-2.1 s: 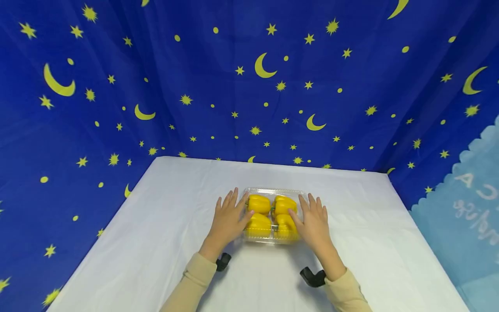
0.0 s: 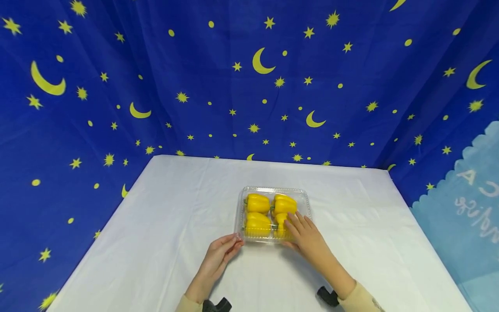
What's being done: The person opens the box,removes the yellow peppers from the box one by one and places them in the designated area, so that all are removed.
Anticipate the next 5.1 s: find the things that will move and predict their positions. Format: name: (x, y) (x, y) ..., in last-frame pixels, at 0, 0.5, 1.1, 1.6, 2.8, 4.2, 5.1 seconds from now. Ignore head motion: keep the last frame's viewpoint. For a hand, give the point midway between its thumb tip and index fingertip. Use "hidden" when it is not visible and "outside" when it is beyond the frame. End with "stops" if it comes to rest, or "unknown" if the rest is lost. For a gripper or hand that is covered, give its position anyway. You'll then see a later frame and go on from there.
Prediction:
clear plastic clamshell box: (273, 215) (272, 214) (272, 213) (272, 210) (273, 195) (272, 202) (271, 201)
left hand: (237, 238) (238, 236) (236, 237) (235, 230) (242, 224) stops
right hand: (282, 233) (277, 231) (278, 228) (287, 202) (303, 162) (298, 182) (292, 195)

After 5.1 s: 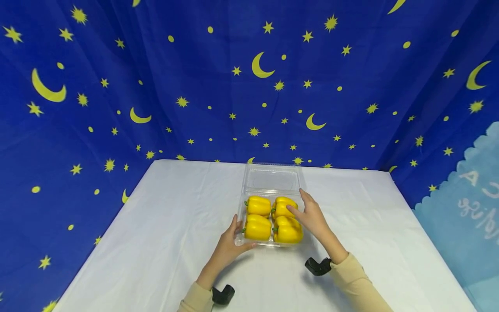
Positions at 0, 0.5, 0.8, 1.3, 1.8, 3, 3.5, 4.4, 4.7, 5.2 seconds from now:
yellow bell pepper: (285, 206) (284, 206) (284, 205) (285, 205) (286, 201) (308, 191) (315, 192) (326, 193) (327, 193) (331, 196)
right hand: (293, 198) (285, 205) (284, 206) (285, 207) (287, 200) (309, 190) (317, 190) (328, 191) (328, 193) (332, 195)

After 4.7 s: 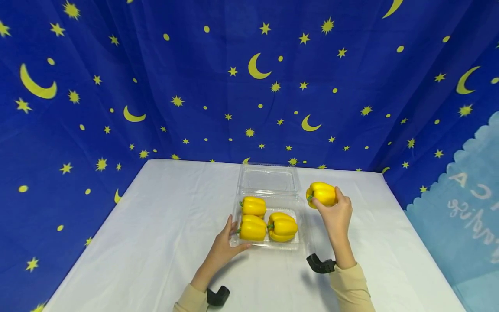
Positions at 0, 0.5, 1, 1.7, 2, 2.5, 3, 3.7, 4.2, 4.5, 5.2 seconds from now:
yellow bell pepper: (322, 194) (326, 197) (328, 199) (330, 202) (331, 203) (331, 204) (331, 206) (330, 208) (329, 210) stops
right hand: (324, 193) (327, 195) (330, 198) (331, 201) (332, 202) (332, 203) (332, 205) (332, 207) (331, 209) stops

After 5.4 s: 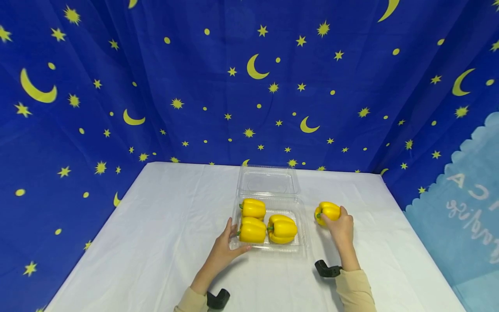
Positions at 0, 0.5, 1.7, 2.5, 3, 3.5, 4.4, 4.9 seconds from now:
right hand: (332, 212) (334, 206) (317, 203) (310, 202) (306, 205) (298, 210) (287, 219) (283, 222)

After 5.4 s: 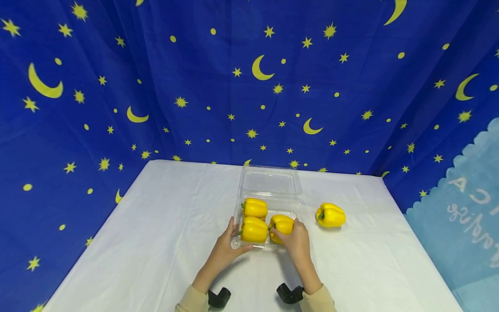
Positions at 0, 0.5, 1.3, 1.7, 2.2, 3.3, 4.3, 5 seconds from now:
yellow bell pepper: (282, 228) (282, 228) (282, 225) (287, 218) (291, 215) (303, 208) (321, 204) (333, 201)
right hand: (282, 225) (282, 226) (282, 222) (287, 216) (291, 212) (304, 206) (323, 201) (335, 199)

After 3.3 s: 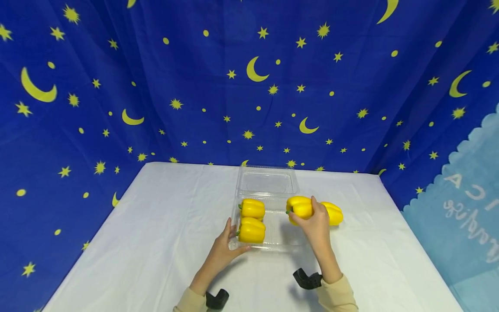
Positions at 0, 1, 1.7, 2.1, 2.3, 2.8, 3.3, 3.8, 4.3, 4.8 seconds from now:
yellow bell pepper: (300, 208) (318, 204) (330, 200) (335, 199) (339, 199) (345, 200) (352, 201) (358, 205) (363, 207) (363, 212)
right hand: (300, 205) (319, 200) (331, 198) (337, 197) (341, 197) (347, 198) (355, 200) (362, 203) (367, 205) (367, 210)

